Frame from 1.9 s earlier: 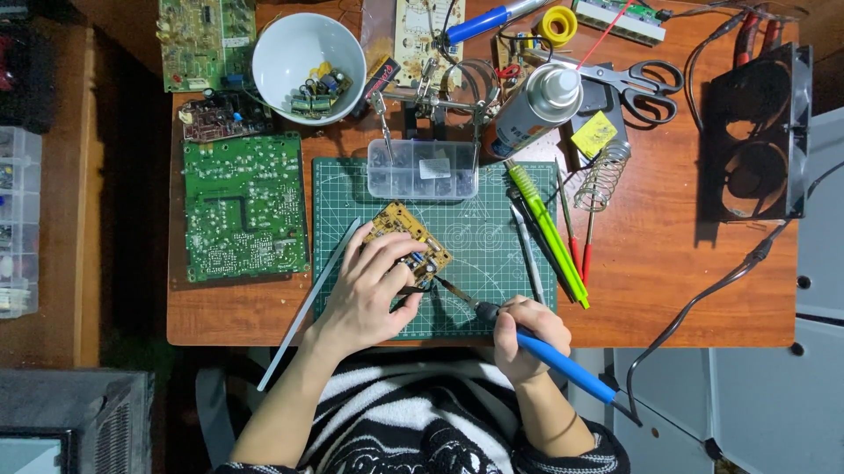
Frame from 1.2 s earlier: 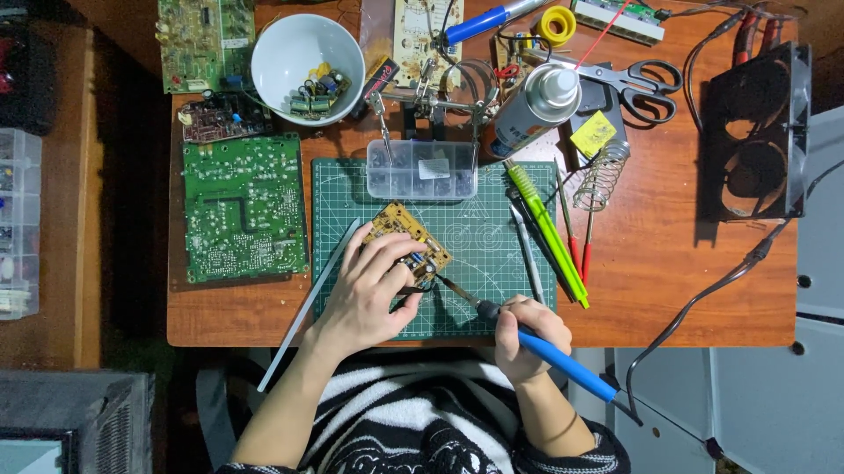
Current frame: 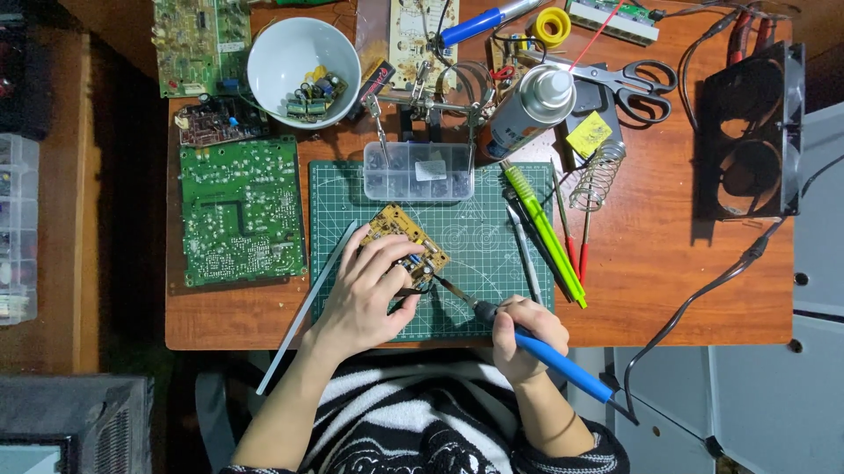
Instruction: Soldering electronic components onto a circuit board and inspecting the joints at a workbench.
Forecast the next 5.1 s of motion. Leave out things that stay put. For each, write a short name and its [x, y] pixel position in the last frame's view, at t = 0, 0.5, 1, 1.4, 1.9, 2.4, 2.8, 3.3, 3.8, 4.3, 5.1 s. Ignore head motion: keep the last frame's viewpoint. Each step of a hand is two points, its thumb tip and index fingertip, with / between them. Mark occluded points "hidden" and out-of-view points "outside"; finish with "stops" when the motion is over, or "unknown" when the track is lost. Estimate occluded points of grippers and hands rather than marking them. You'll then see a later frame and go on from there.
blue-handled soldering iron: [527, 342] [527, 343] [533, 340] [527, 342] [528, 343] [524, 342] [532, 334] [572, 315] [562, 276] [584, 243] [586, 235]
small yellow circuit board: [404, 246] [404, 247] [406, 247] [406, 247] [404, 248] [405, 248] [405, 247] [405, 242] [416, 259] [414, 263] [412, 255]
short black wire: [409, 292] [407, 292] [408, 292] [408, 292] [406, 292] [407, 292] [404, 290] [406, 294] [407, 299] [408, 304] [392, 306]
left hand: [415, 294]/[405, 293] [416, 293]/[405, 293] [416, 293]/[405, 293] [417, 294]/[405, 292] [416, 294]/[406, 293] [416, 294]/[406, 292] [414, 294]/[403, 291] [411, 284]/[399, 284] [425, 295]/[411, 297] [417, 303]/[405, 304] [382, 313]/[386, 316]
right hand: [499, 312]/[497, 321] [499, 312]/[496, 322] [506, 307]/[503, 317] [502, 311]/[498, 321] [500, 313]/[496, 323] [498, 314]/[495, 322] [498, 314]/[513, 325] [549, 292]/[558, 270] [556, 257]/[572, 238] [573, 253]/[612, 220] [527, 260]/[535, 255]

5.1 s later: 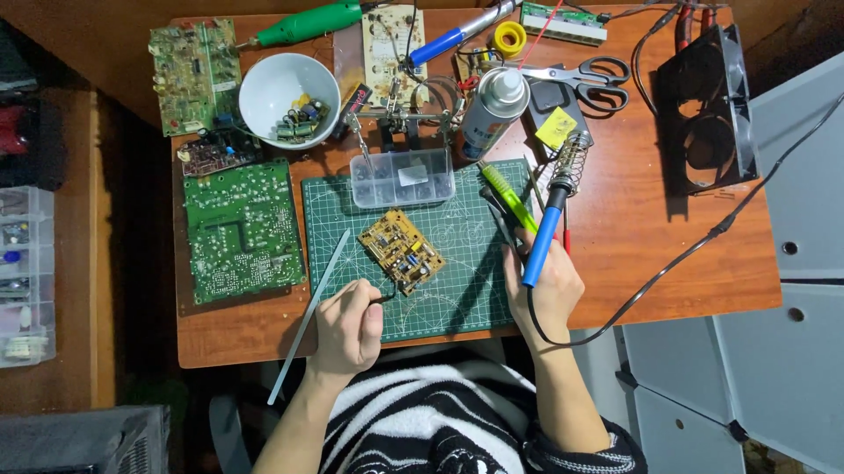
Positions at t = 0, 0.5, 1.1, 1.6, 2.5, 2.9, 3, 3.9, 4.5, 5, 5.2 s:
silver craft knife: [504, 233] [502, 244] [518, 290] [517, 296] [487, 311] [485, 311] [485, 310] [470, 320] [493, 321] stops
short black wire: [384, 299] [390, 301] [403, 292] [405, 293] [408, 291] [409, 290] [422, 292] [437, 280] stops
left hand: [374, 305]/[380, 311] [399, 303]/[391, 298] [397, 299]/[403, 285] [398, 297]/[400, 280] [387, 298]/[388, 278] [415, 299]/[408, 291] [426, 297]/[421, 290] [435, 289]/[432, 283] [427, 288]/[433, 287] stops
right hand: [507, 248]/[515, 242] [508, 252]/[511, 252] [515, 294]/[506, 279] [515, 302]/[506, 280] [487, 320]/[478, 297] [487, 318]/[479, 298] [487, 318]/[480, 298] [487, 324]/[457, 305] [484, 306]/[469, 304] [487, 305]/[489, 330] [483, 307]/[487, 333]

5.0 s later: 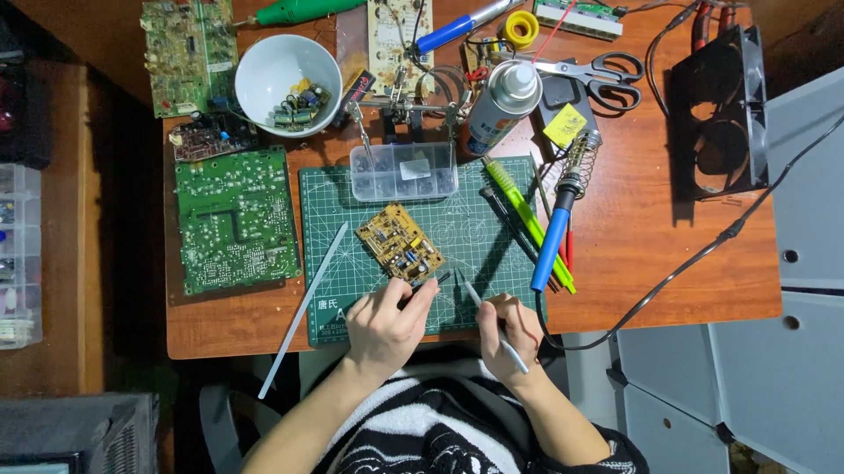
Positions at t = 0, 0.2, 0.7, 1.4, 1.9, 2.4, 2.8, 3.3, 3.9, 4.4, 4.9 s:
silver craft knife: [493, 325] [490, 325] [485, 328] [485, 328] [482, 332] [489, 333] [486, 330] [490, 336] [472, 332] stops
short black wire: [440, 276] [441, 277] [442, 278] hidden hidden hidden [439, 277] [414, 286] [421, 286] stops
left hand: [422, 288]/[433, 287] [423, 288]/[434, 287] [428, 285]/[435, 285] [430, 283]/[437, 280] [428, 284]/[435, 283] [429, 285]/[430, 283] [430, 283]/[430, 281] [405, 296]/[408, 292] stops
right hand: [488, 304]/[488, 329] [484, 306]/[487, 332] [472, 306]/[481, 332] [469, 306]/[481, 333] [473, 310]/[484, 338] [480, 308]/[487, 338] [478, 307]/[485, 335] [483, 311]/[490, 341] [461, 314]/[471, 339] stops

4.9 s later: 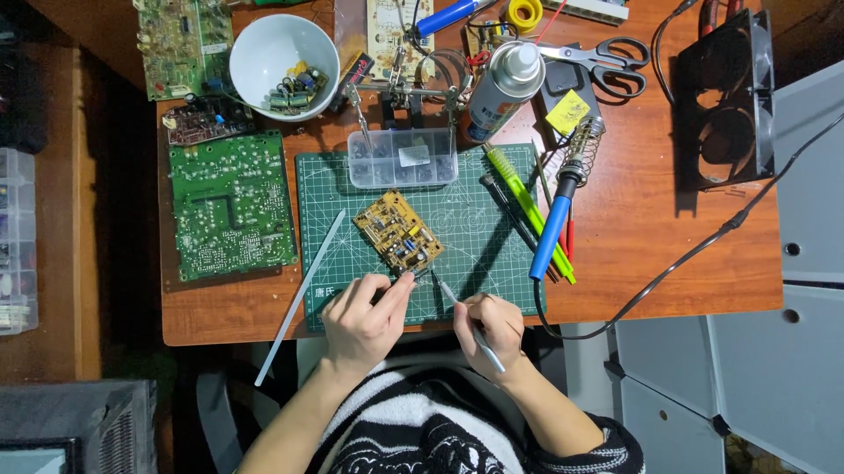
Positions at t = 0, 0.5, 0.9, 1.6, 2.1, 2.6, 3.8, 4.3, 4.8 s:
short black wire: [422, 273] [422, 273] [419, 280] [413, 282] [412, 284] [407, 286] [410, 282] stops

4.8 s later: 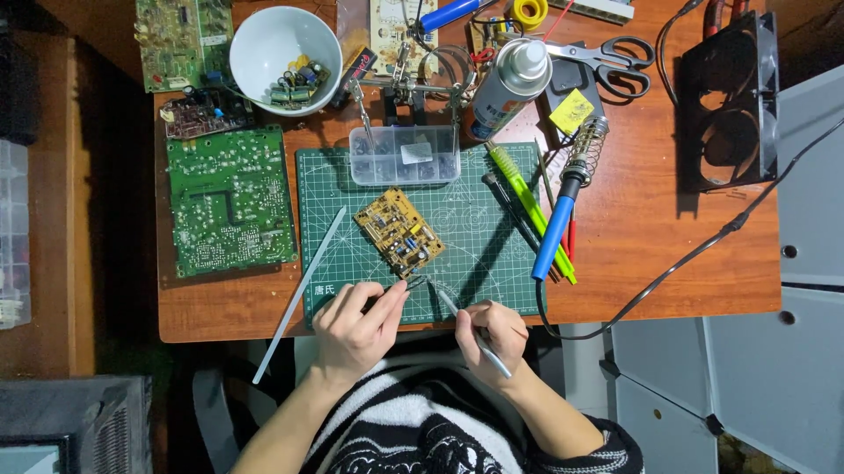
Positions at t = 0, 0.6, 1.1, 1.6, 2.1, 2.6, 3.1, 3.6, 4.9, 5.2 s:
blue-handled soldering iron: [566, 201] [566, 201] [566, 201] [566, 201] [566, 201] [566, 201] [566, 201] [566, 201] [543, 297] [530, 284]
silver craft knife: [471, 329] [465, 332] [467, 332] [458, 340] [471, 338] [487, 314] [493, 250] [489, 243] stops
short black wire: [415, 282] [414, 285] [416, 284] [417, 287] [413, 286] [404, 284] [398, 278] [401, 278] [403, 275] [412, 268]
left hand: [401, 290]/[404, 289] [403, 289]/[405, 291] [403, 289]/[405, 292] [408, 292]/[408, 295] [401, 290]/[403, 292] [393, 289]/[395, 288] [390, 281]/[391, 279] [394, 281]/[394, 280] [398, 280]/[396, 275] [407, 272]/[408, 267]
right hand: [460, 310]/[472, 337] [460, 308]/[471, 336] [449, 307]/[454, 323] [444, 313]/[455, 341] [462, 313]/[467, 334] [470, 294]/[473, 289] [507, 268]/[482, 243] [502, 255]/[509, 237] [527, 307]/[550, 321] [536, 309]/[540, 300]

